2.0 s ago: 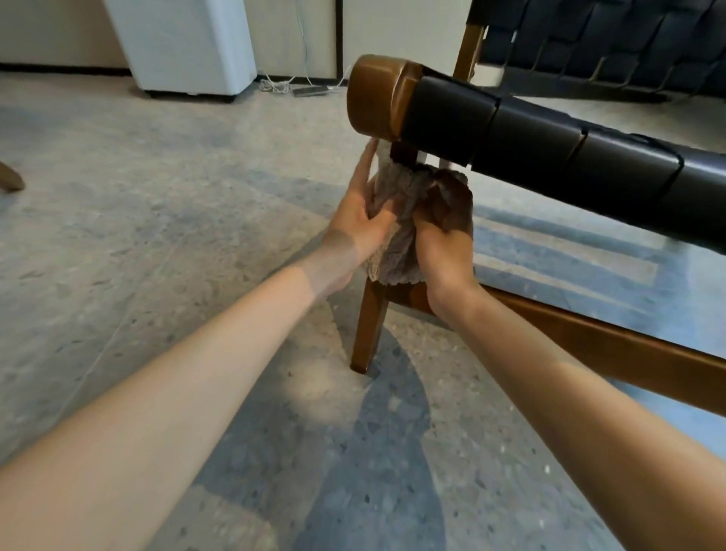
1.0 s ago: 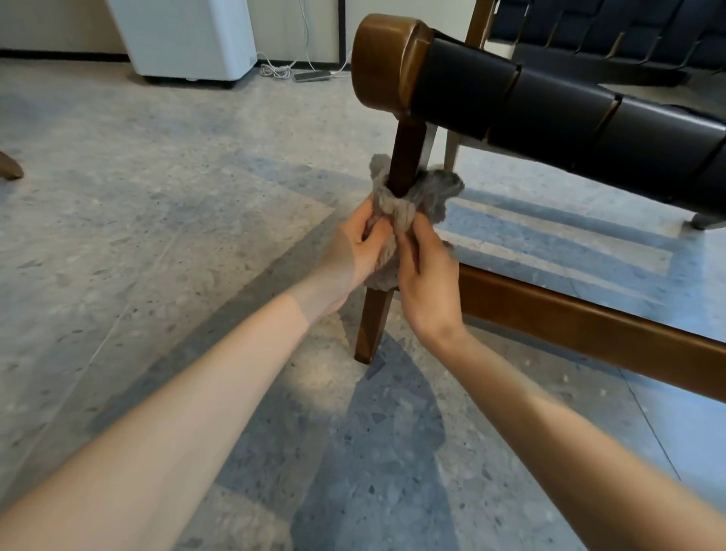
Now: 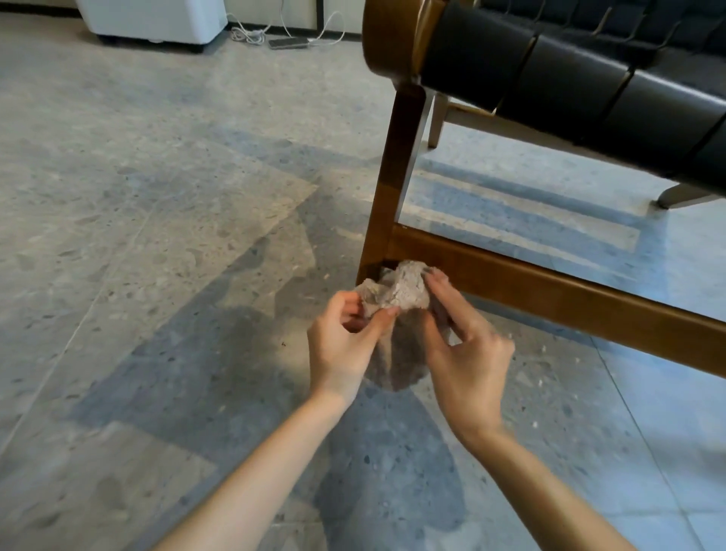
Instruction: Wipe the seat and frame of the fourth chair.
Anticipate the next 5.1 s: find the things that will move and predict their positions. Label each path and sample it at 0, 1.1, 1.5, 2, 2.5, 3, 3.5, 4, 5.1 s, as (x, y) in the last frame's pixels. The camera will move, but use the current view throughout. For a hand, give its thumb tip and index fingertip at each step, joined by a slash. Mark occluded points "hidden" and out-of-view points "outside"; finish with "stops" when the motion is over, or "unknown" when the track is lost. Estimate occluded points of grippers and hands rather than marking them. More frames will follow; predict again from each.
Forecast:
grey fluffy cleaning cloth: (400, 312) (440, 249) (465, 257) (722, 337) outside outside outside outside outside
left hand: (394, 309)/(374, 301) (407, 255)/(416, 236) (427, 264)/(437, 237) (678, 352)/(714, 297) outside outside outside outside outside
right hand: (421, 310)/(431, 269) (435, 281)/(461, 232) (466, 288)/(487, 234) (723, 368)/outside outside outside outside outside outside

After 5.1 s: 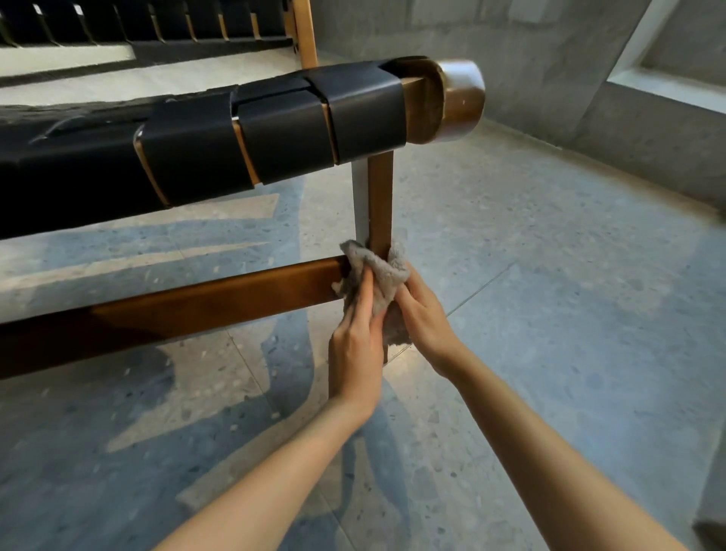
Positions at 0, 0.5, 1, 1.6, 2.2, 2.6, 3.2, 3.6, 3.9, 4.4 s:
grey fluffy cleaning cloth: (380, 284) (373, 292) (374, 295) (374, 338) (383, 386) (164, 454) outside hidden hidden hidden
left hand: (385, 306)/(359, 263) (387, 329)/(364, 296) (371, 314)/(365, 294) (374, 344)/(372, 334) (385, 363)/(371, 353) (169, 423)/(183, 372) outside unknown
right hand: (390, 274)/(377, 255) (383, 281)/(390, 242) (382, 290)/(384, 252) (378, 330)/(367, 322) (381, 340)/(390, 327) (155, 391)/(205, 373) outside unknown

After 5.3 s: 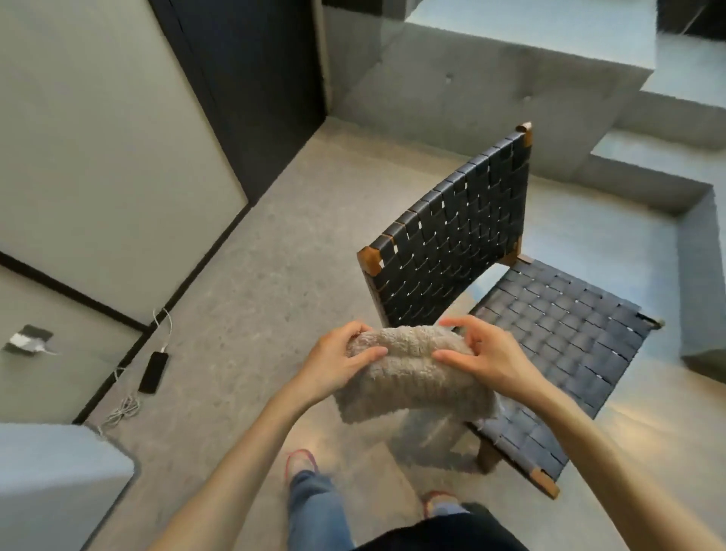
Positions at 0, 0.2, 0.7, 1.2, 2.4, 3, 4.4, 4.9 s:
grey fluffy cleaning cloth: (411, 373) (365, 367) (381, 401) (408, 394) (411, 311) (397, 271) (401, 288) (400, 275)
left hand: (385, 348)/(378, 341) (341, 334)/(342, 325) (373, 359)/(382, 354) (396, 361)/(394, 364) (384, 314)/(369, 295) stops
right hand: (433, 354)/(436, 327) (387, 365)/(404, 364) (392, 423)/(405, 404) (434, 397)/(443, 407) (396, 312)/(411, 303) (386, 278)/(407, 257) (388, 296)/(403, 274) (390, 287)/(401, 264)

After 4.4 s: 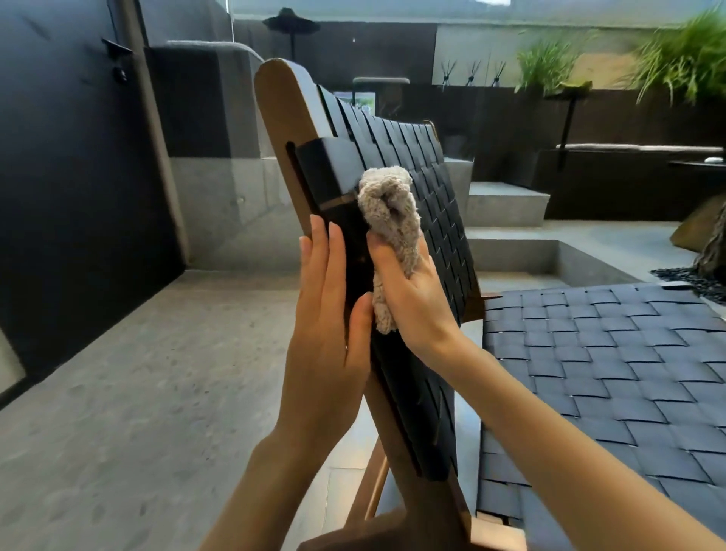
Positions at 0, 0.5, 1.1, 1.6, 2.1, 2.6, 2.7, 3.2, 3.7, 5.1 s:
grey fluffy cleaning cloth: (390, 225) (380, 183) (391, 226) (421, 291) (446, 72) (361, 81) (372, 62) (413, 259) (425, 278) (394, 134)
left hand: (365, 291)/(334, 229) (365, 292)/(328, 227) (376, 303)/(348, 235) (344, 284)/(321, 192) outside (315, 52)/(324, 64) (337, 73)/(341, 81) (382, 130)/(381, 109) (383, 128)/(382, 104) (367, 113)/(375, 114)
right hand: (369, 237)/(379, 205) (367, 208)/(369, 182) (378, 240)/(395, 209) (408, 312)/(407, 306) (435, 73)/(419, 80) (344, 62)/(388, 81) (351, 74)/(399, 46) (419, 229)/(430, 273) (414, 250)/(426, 281) (374, 127)/(391, 122)

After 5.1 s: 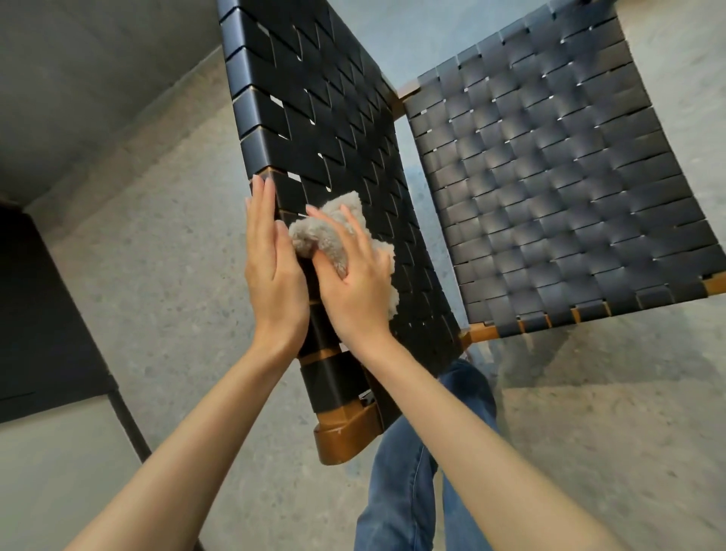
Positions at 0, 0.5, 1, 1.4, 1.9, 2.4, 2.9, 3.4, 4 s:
grey fluffy cleaning cloth: (340, 244) (413, 243) (325, 194) (331, 153) (338, 152) (406, 205) (334, 139) (314, 76) (308, 72)
left hand: (280, 223)/(266, 181) (291, 221)/(266, 178) (278, 217)/(267, 178) (261, 106)/(239, 69) (269, 108)/(238, 54) (272, 107)/(241, 53) (259, 102)/(237, 60) stops
right hand: (311, 246)/(310, 204) (409, 235)/(396, 247) (315, 205)/(318, 165) (316, 163)/(329, 129) (329, 166)/(332, 136) (402, 195)/(402, 201) (324, 157)/(337, 127) (298, 76)/(316, 49) (300, 71)/(306, 50)

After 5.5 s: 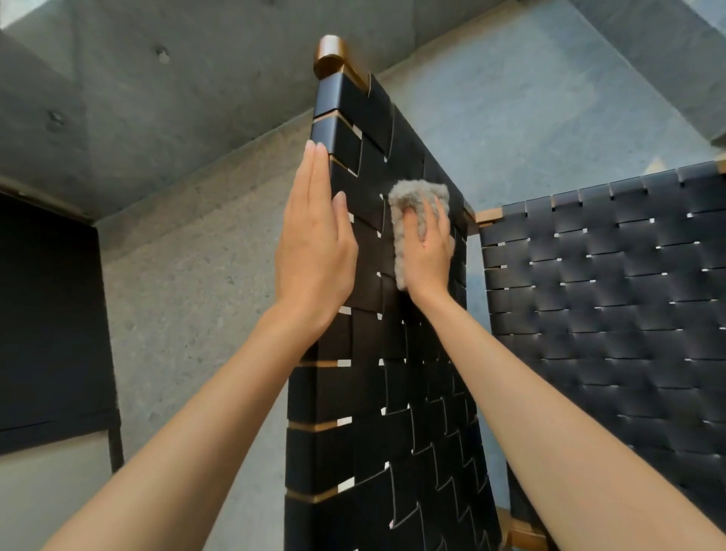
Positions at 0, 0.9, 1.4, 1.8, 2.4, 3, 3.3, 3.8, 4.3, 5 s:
grey fluffy cleaning cloth: (415, 218) (368, 109) (449, 237) (451, 392) (470, 530) outside outside outside outside outside
left hand: (338, 193)/(316, 141) (339, 191)/(318, 137) (340, 191)/(319, 139) (343, 201)/(313, 144) (347, 436)/(310, 371) outside outside outside outside outside
right hand: (410, 207)/(427, 189) (358, 102)/(369, 75) (449, 226)/(458, 221) (447, 383)/(456, 364) (469, 526)/(484, 495) outside outside outside outside outside

